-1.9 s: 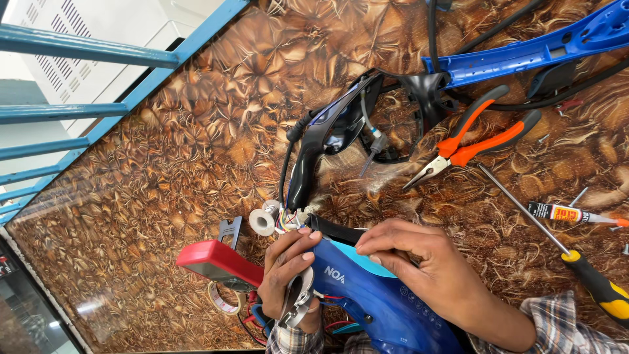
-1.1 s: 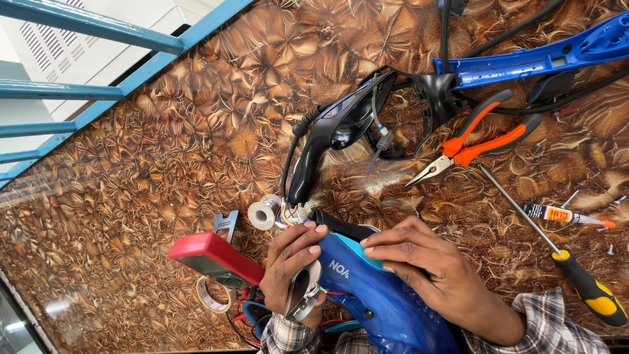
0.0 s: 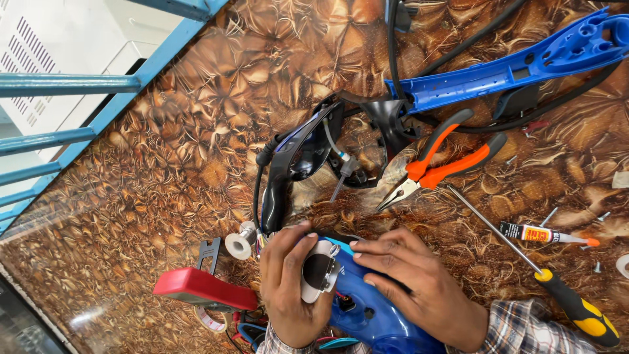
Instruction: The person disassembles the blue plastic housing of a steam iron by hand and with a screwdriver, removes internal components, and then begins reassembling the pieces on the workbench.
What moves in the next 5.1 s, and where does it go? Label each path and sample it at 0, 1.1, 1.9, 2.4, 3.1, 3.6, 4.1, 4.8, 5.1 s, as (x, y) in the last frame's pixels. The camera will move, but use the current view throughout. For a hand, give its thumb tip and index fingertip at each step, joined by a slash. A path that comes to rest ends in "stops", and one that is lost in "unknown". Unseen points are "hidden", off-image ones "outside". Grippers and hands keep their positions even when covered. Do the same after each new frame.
blue steam iron body: (366, 305) (371, 296) (382, 309) (381, 283) (382, 277) (367, 285) (366, 282) (363, 286) (344, 269)
turquoise plastic trim strip: (343, 247) (359, 256) (363, 257) hidden hidden hidden hidden hidden hidden
black iron handle assembly: (297, 155) (297, 155) (297, 155) (297, 155) (297, 155) (297, 155) (297, 155) (283, 156) (284, 154)
silver and black cap piece: (319, 271) (326, 259) (325, 257) (307, 239) (312, 226) (310, 229) (309, 232) (301, 244) (273, 239)
left hand: (327, 280)/(317, 239) (332, 255)/(319, 227) (335, 264)/(316, 233) (321, 246)/(303, 233) (330, 238)/(299, 224) (330, 239)/(294, 224) (325, 241)/(294, 225) (316, 256)/(280, 223) (283, 269)/(244, 228)
right hand: (368, 279)/(352, 256) (371, 312)/(367, 253) (422, 353)/(413, 307) (431, 329)/(458, 288) (424, 324)/(454, 288) (376, 338)/(394, 278) (380, 326)/(403, 268) (381, 324)/(398, 272) (384, 306)/(375, 242)

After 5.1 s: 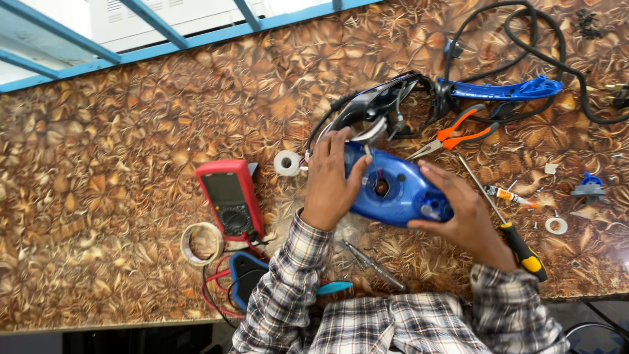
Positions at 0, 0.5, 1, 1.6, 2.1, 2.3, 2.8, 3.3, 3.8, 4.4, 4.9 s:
blue steam iron body: (391, 189) (391, 162) stops
turquoise plastic trim strip: (334, 287) (334, 287) (334, 287) (359, 265) (374, 259) (375, 234) (378, 203) (372, 203) (383, 215) (385, 208) (378, 203)
silver and black cap piece: (371, 131) (337, 125) hidden hidden hidden hidden hidden hidden hidden hidden hidden
left hand: (368, 155)/(344, 124) (369, 162)/(321, 134) (332, 263)/(329, 263) (351, 277)/(345, 256) (379, 277)/(376, 261) (371, 244)/(371, 235) (360, 229)/(357, 214) (358, 217)/(362, 210) (372, 234)/(363, 218) (368, 220)/(366, 213) (335, 209)/(330, 201)
right hand: (408, 230)/(423, 168) (424, 179)/(442, 123) (441, 208)/(466, 175) (395, 270)/(387, 244) (403, 254)/(394, 246) (402, 239)/(397, 227) (406, 209)/(403, 204) (401, 204)/(399, 200) (406, 219)/(407, 210) (403, 210)/(403, 205) (406, 208)/(401, 205)

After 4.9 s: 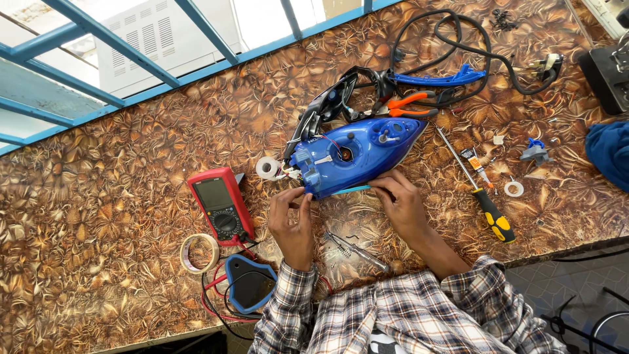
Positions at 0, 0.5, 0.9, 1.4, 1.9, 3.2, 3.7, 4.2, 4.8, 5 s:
blue steam iron body: (356, 154) (356, 154) (356, 154) (356, 152) (356, 153) (375, 160) stops
turquoise plastic trim strip: (350, 190) (348, 191) (347, 190) (351, 189) (353, 187) (376, 205) stops
left hand: (306, 193)/(302, 187) (313, 197)/(308, 190) (322, 198)/(316, 191) (345, 195)/(330, 167) (343, 193)/(332, 167) (362, 202)/(353, 178) (360, 219)/(348, 162) stops
right hand: (374, 190)/(370, 188) (371, 189)/(367, 187) (371, 186)/(371, 183) (367, 188)/(368, 184) (362, 193)/(366, 192) (378, 207)/(376, 219) (378, 206)/(374, 210) (373, 210)/(369, 211) stops

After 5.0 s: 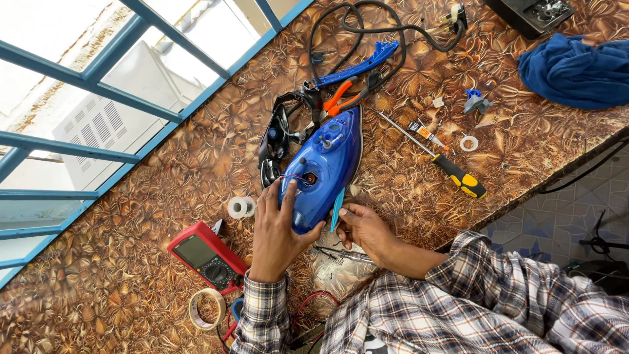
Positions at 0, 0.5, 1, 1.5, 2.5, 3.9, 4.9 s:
blue steam iron body: (322, 169) (321, 169) (321, 169) (320, 166) (314, 165) (312, 161) (308, 154)
turquoise plastic trim strip: (337, 208) (335, 205) (334, 203) (330, 201) (323, 199) (317, 199) (305, 194)
left hand: (323, 226)/(294, 181) (323, 225)/(293, 179) (323, 225)/(293, 180) (319, 222)/(289, 176) (309, 222)/(281, 176) (301, 221)/(277, 174) (309, 203)/(280, 163)
right hand: (343, 214)/(337, 215) (341, 209)/(338, 211) (336, 206)/(337, 209) (331, 204)/(332, 212) (330, 196)/(340, 186) (330, 187)/(343, 176) (313, 185)/(327, 177)

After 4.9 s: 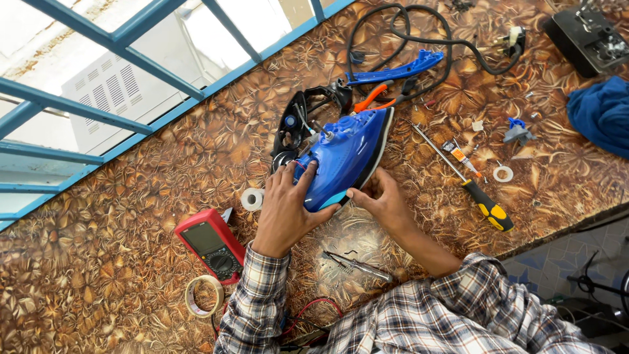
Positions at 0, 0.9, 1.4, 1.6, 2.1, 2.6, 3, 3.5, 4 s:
blue steam iron body: (344, 159) (331, 154) (324, 155) (324, 153) (312, 158) (308, 157) stops
turquoise plastic trim strip: (334, 200) (325, 190) (314, 191) (314, 190) (306, 188) (301, 191) (306, 189) (298, 192) (303, 189)
left hand: (338, 210)/(313, 163) (326, 203)/(307, 161) (321, 205)/(303, 159) (319, 205)/(304, 160) (301, 212)/(292, 160) (284, 192)/(283, 166) (281, 190)/(281, 167) stops
right hand: (345, 193)/(358, 185) (337, 182)/(348, 171) (321, 189)/(306, 168) (317, 188)/(304, 165) (316, 181)/(302, 158) (315, 195)/(307, 182) (312, 187)/(309, 177) stops

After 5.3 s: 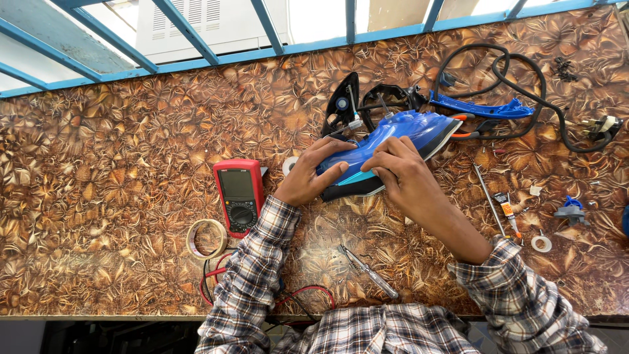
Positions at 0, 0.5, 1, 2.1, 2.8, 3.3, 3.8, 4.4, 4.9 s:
turquoise plastic trim strip: (357, 178) (350, 179) (355, 178) (359, 174) (367, 173) (384, 182) (382, 186) (401, 188) (407, 167)
left hand: (345, 166)/(356, 148) (344, 165)/(354, 147) (344, 164)/(355, 147) (344, 163)/(354, 146) (345, 188)/(352, 145) (357, 206)/(361, 154) (358, 208)/(356, 155) (361, 206)/(356, 160) (362, 208)/(357, 161)
right hand: (374, 168)/(364, 172) (363, 175)/(358, 173) (365, 170)/(364, 177) (367, 168)/(367, 168) (373, 168)/(378, 165) (387, 183)/(397, 172) (389, 191)/(396, 172) (414, 186)/(412, 181) (400, 178)/(434, 156)

